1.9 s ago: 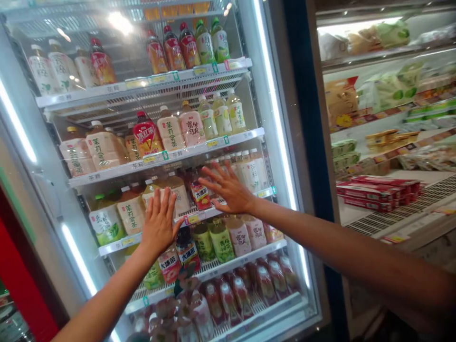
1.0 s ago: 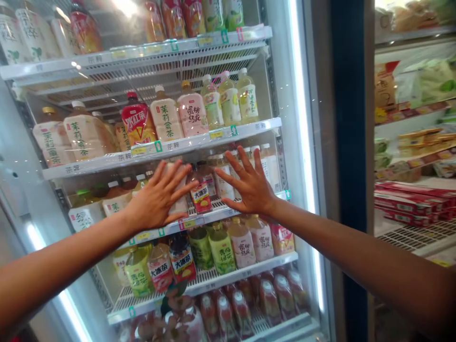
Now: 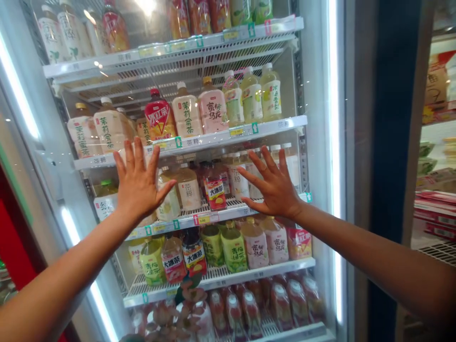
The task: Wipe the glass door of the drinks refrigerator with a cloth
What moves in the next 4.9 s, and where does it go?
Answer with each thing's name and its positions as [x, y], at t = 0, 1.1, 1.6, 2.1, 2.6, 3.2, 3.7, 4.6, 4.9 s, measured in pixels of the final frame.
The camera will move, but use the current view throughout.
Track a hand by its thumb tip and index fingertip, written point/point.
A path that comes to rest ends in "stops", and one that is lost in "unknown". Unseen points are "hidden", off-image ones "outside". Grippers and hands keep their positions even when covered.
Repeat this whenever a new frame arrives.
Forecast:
small white cloth: [139, 161] [176, 210] [184, 233] [185, 243] [177, 239] [171, 166] [168, 162] [131, 172] [152, 185]
left hand: [181, 192]/[169, 155] [198, 234]/[195, 199] [203, 265]/[207, 227] [194, 273]/[204, 242] [191, 269]/[197, 232] [197, 212]/[201, 174] [196, 212]/[197, 175] [173, 205]/[159, 168] [183, 220]/[179, 184]

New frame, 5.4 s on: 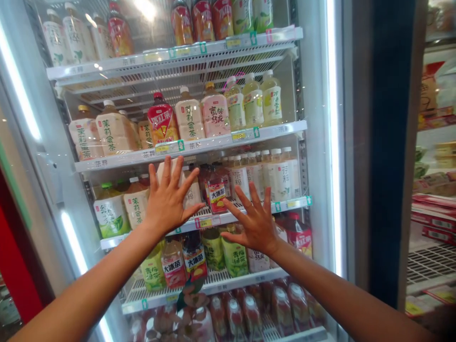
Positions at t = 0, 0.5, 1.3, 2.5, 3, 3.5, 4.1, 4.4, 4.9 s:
small white cloth: [170, 175] [177, 181] [168, 225] [168, 217] [183, 203] [188, 185] [189, 137] [183, 172] [153, 172]
left hand: [203, 215]/[200, 179] [210, 222]/[208, 187] [195, 251]/[193, 218] [196, 236]/[188, 199] [205, 239]/[207, 200] [204, 220]/[212, 181] [208, 176]/[214, 138] [200, 209]/[210, 166] [176, 201]/[180, 162]

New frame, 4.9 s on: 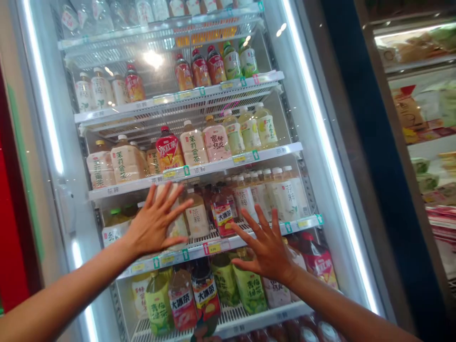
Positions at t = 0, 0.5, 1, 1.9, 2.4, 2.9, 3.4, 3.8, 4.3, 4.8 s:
small white cloth: [165, 198] [149, 168] [185, 138] [209, 179] [201, 226] [189, 214] [245, 183] [263, 194] [231, 131] [152, 182]
left hand: [186, 226]/[189, 187] [181, 203]/[177, 167] [217, 179]/[213, 141] [228, 223]/[237, 184] [220, 261]/[228, 221] [185, 224]/[169, 196] [168, 244]/[155, 206] [199, 230]/[193, 195] [181, 210]/[174, 176] [145, 207]/[129, 179]
right hand: [231, 256]/[231, 224] [231, 256]/[233, 224] [232, 258]/[233, 223] [232, 259]/[234, 224] [232, 258]/[234, 223] [169, 282]/[174, 222] [227, 215]/[228, 178] [255, 211]/[260, 170] [210, 187]/[208, 144] [162, 219]/[143, 180]

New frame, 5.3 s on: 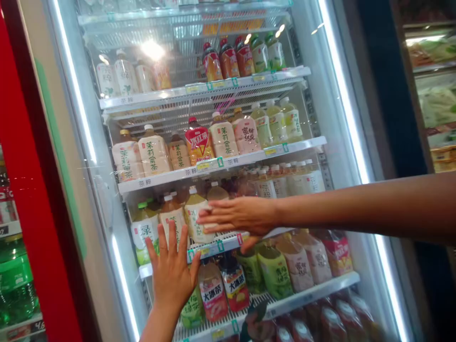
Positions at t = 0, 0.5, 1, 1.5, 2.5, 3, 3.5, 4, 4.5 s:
small white cloth: [211, 218] [206, 177] [241, 160] [261, 181] [339, 236] [323, 253] [286, 220] [258, 206] [274, 190]
left hand: [198, 248]/[184, 224] [196, 255]/[185, 231] [195, 254]/[186, 231] [193, 253]/[186, 230] [277, 236]/[277, 208] [275, 235]/[275, 209] [249, 258]/[251, 234] unknown
right hand: [224, 240]/[193, 212] [211, 235]/[195, 192] [226, 224]/[219, 181] [255, 236]/[243, 197] [311, 260]/[325, 219] [288, 267]/[304, 233] [259, 254]/[277, 220] [234, 253]/[250, 216] [253, 239]/[255, 199]

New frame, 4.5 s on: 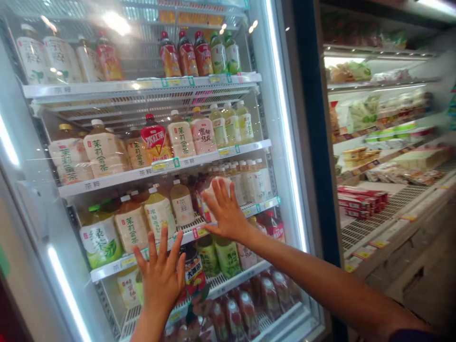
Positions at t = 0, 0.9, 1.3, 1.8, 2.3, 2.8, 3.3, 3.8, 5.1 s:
small white cloth: [219, 191] [219, 170] [176, 167] [146, 147] [208, 119] [254, 140] [283, 109] hidden hidden
left hand: [185, 254]/[182, 233] [196, 194]/[203, 170] [167, 192]/[169, 166] [136, 208]/[127, 183] [162, 195]/[157, 168] [226, 172]/[230, 142] [230, 162]/[235, 133] [201, 162]/[200, 130] [184, 194]/[175, 169]
right hand: [200, 235]/[201, 200] [217, 198]/[210, 162] [181, 199]/[163, 165] [152, 184]/[135, 145] [194, 168]/[189, 128] [241, 168]/[246, 131] [252, 136]/[265, 101] [251, 118]/[240, 104] [191, 179]/[179, 148]

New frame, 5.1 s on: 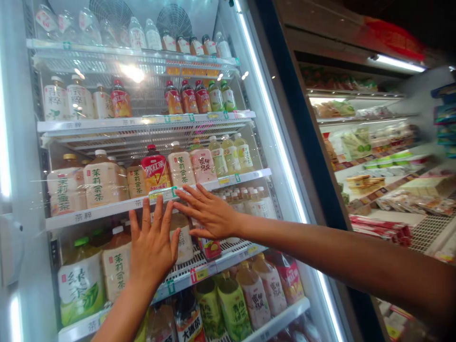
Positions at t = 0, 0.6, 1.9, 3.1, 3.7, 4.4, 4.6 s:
left hand: [181, 229]/[172, 202] [180, 262]/[175, 235] [182, 274]/[174, 251] stops
right hand: [189, 212]/[178, 180] [222, 198]/[227, 176] [210, 258]/[204, 237] [213, 262]/[212, 239] [191, 212]/[197, 188] [185, 213]/[194, 187] [201, 290]/[206, 262]

